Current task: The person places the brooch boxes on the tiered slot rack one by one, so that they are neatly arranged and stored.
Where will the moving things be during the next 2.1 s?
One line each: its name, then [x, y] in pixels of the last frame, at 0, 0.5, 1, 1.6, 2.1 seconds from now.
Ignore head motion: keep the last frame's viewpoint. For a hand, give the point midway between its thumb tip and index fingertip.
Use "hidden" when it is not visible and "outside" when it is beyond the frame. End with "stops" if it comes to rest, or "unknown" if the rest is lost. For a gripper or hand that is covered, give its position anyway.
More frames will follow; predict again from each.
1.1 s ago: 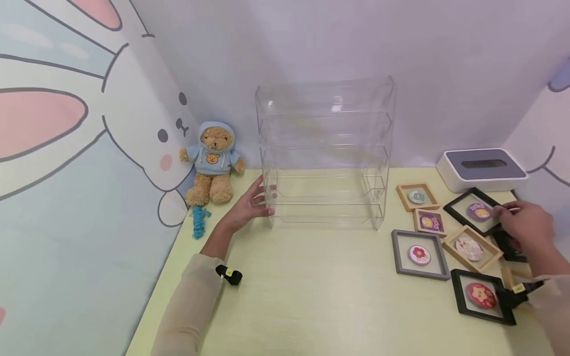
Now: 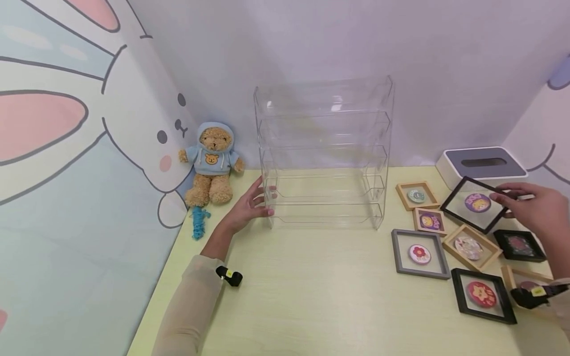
black frame box with purple brooch: [476, 205] [477, 186] [462, 158] [437, 121] [380, 88]
right hand: [510, 193] [508, 173] [495, 140] [472, 97] [409, 58]

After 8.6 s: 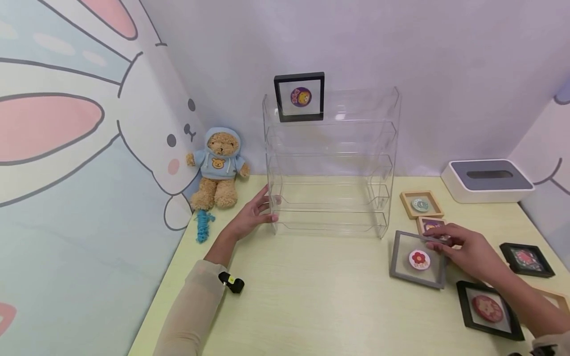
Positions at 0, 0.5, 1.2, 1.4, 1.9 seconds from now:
gray frame box with red flower brooch: [419, 260] [427, 234] [434, 157] [420, 134] [385, 75]
right hand: [435, 243] [449, 220] [469, 136] [454, 107] [416, 46]

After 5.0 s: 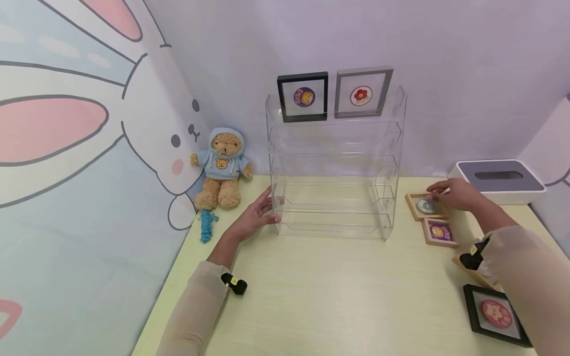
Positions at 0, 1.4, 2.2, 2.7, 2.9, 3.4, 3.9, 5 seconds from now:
wooden frame box with green brooch: [426, 206] [422, 200] [427, 194] [438, 177] [442, 171] [446, 145] [386, 136] [316, 132]
right hand: [437, 195] [438, 191] [440, 181] [456, 163] [461, 156] [469, 124] [401, 116] [319, 117]

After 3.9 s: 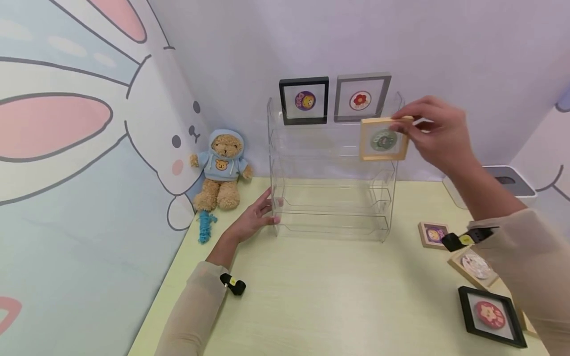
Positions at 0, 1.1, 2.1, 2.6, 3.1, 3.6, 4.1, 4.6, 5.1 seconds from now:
wooden frame box with green brooch: [385, 139] [316, 135] [302, 139] stops
right hand: [400, 121] [319, 120] [306, 124] [331, 126] [389, 142] [462, 177] [506, 219] [479, 245] [473, 250]

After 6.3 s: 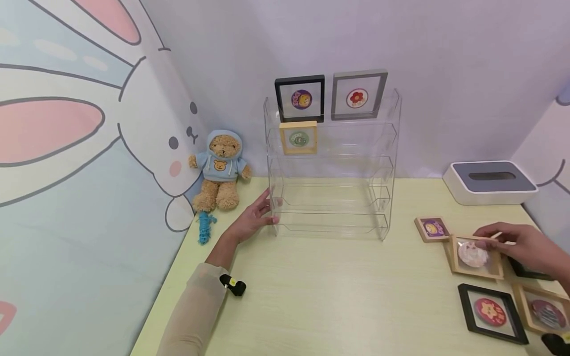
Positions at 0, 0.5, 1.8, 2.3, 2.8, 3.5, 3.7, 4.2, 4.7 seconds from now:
wooden frame box with pale pink brooch: [475, 256] [476, 235] [433, 172] [394, 148] [361, 123] [352, 133] stops
right hand: [486, 242] [495, 223] [459, 160] [413, 133] [377, 105] [363, 118] [361, 122] [362, 124] [383, 125]

